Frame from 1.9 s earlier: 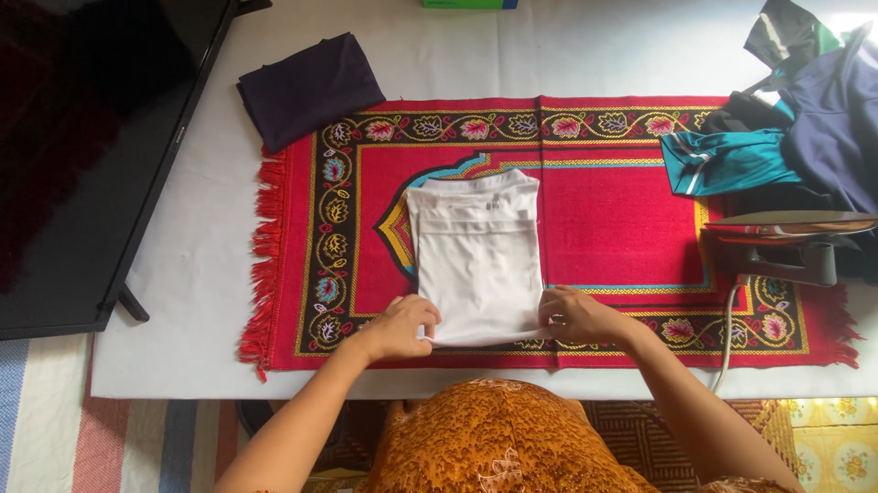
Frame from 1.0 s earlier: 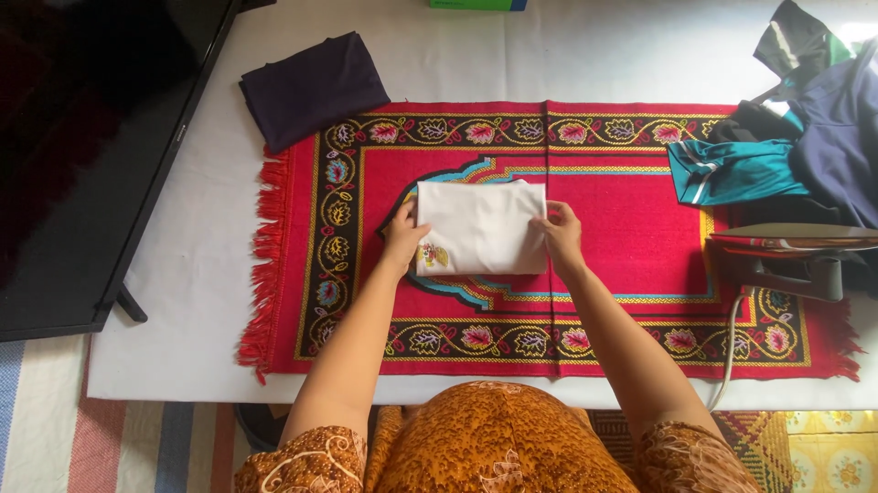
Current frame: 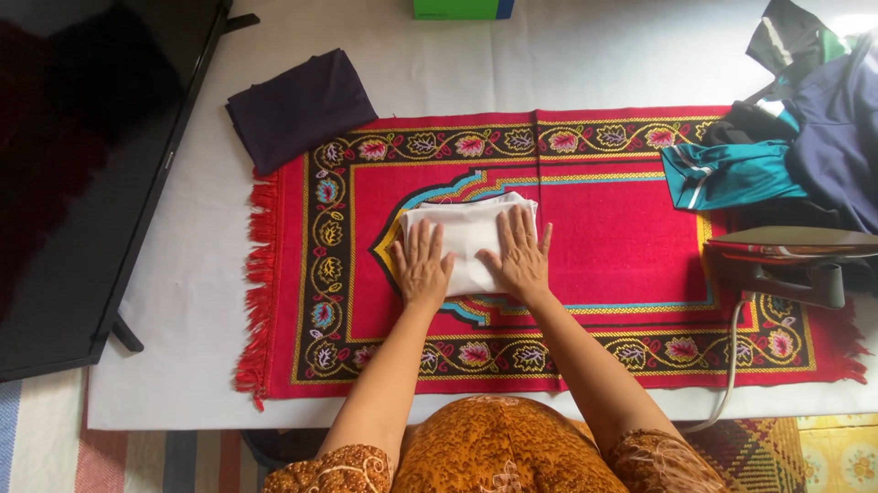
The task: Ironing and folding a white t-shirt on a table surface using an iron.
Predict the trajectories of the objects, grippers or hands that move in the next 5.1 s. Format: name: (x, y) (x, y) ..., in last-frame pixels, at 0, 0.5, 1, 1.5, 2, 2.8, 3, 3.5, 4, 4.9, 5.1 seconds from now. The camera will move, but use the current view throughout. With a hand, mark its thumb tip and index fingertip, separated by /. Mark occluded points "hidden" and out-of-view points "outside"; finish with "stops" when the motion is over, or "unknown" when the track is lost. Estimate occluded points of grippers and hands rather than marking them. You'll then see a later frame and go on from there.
grey clothes iron: (790, 264) (790, 264) (790, 264) (799, 257) (712, 225) (495, 268) (491, 265) (490, 258) (503, 258) (522, 254) (523, 257)
left hand: (452, 253)/(437, 223) (446, 253)/(433, 222) (446, 253)/(433, 221) (444, 258)/(428, 229) (438, 263)/(421, 236) (456, 249)/(444, 216) stops
right hand: (479, 251)/(504, 212) (509, 256)/(528, 221) (749, 294)/(772, 306) (769, 270)/(782, 281) (709, 219)/(717, 221) (496, 249)/(495, 248) (498, 249)/(493, 247) (499, 238)/(497, 242) (515, 240)/(512, 241) (537, 232)/(532, 228) (536, 239)/(533, 236)

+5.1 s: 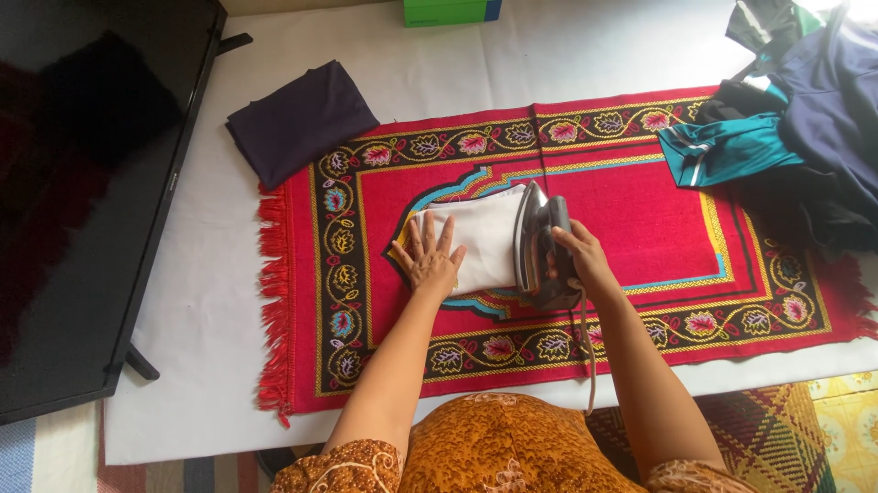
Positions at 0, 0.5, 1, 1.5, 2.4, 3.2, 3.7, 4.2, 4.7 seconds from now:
grey clothes iron: (546, 246) (549, 245) (528, 252) (498, 265) (472, 257) (511, 253) (532, 252) (546, 247) (556, 245)
left hand: (463, 245)/(451, 216) (463, 248)/(451, 217) (438, 256)/(426, 252) (443, 263)/(432, 263) (437, 253)/(433, 261) (428, 252)/(425, 259) stops
right hand: (554, 229)/(549, 226) (559, 224)/(553, 221) (533, 238)/(531, 238) (497, 246)/(490, 239) (466, 255)/(463, 246) (514, 237)/(510, 242) (538, 234)/(534, 235) (553, 225)/(547, 223) (564, 222)/(556, 219)

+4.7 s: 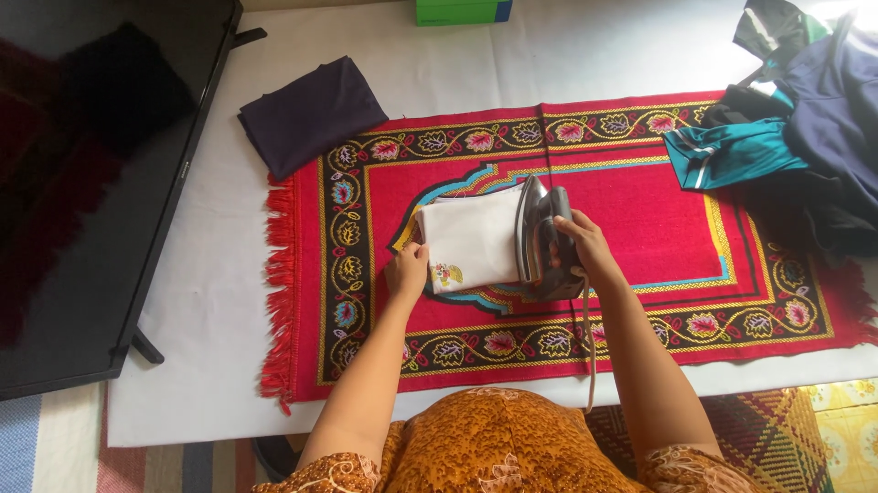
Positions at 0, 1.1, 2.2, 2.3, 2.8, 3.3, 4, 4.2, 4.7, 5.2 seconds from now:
grey clothes iron: (549, 241) (522, 251) (548, 245) (555, 245) (577, 255) (679, 232) (762, 190) (761, 197) (759, 238) (751, 237)
left hand: (426, 245)/(420, 254) (431, 247)/(419, 246) (451, 247)/(436, 215) (452, 247)/(436, 215) (447, 252)/(432, 218) (429, 267)/(413, 237) (429, 275)/(412, 249) stops
right hand: (557, 218)/(550, 215) (532, 239)/(528, 234) (555, 226)/(550, 228) (560, 226)/(555, 226) (587, 240)/(582, 239) (682, 252)/(689, 239) (750, 222)/(783, 196) (747, 231)/(777, 209) (746, 258)/(771, 248) (730, 263)/(756, 246)

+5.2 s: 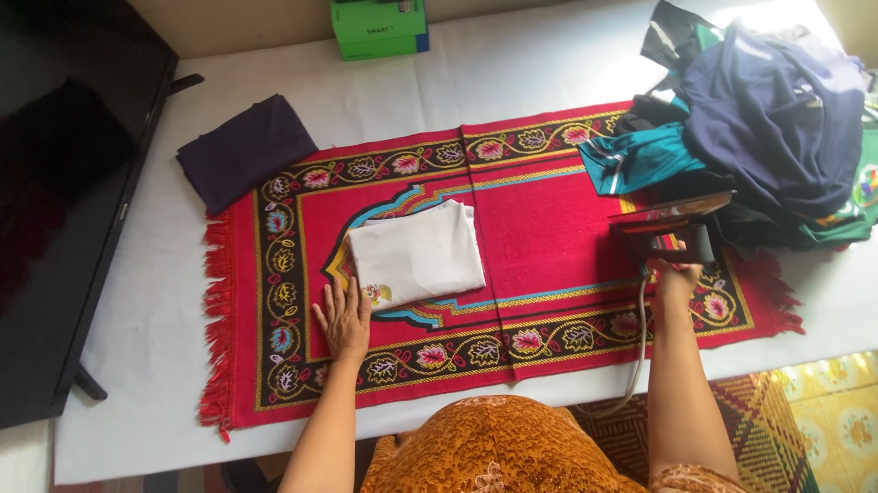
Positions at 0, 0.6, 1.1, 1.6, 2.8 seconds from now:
white t-shirt: (416, 256) (416, 256) (397, 253) (392, 255) (240, 163)
left hand: (368, 298)/(351, 275) (371, 289)/(350, 280) (366, 288)/(344, 289) (360, 286)/(340, 288) (196, 171)/(181, 161)
right hand: (651, 257)/(671, 238) (557, 273)/(557, 261) (447, 267)/(468, 261) (455, 261)/(466, 259) (295, 107)/(292, 115)

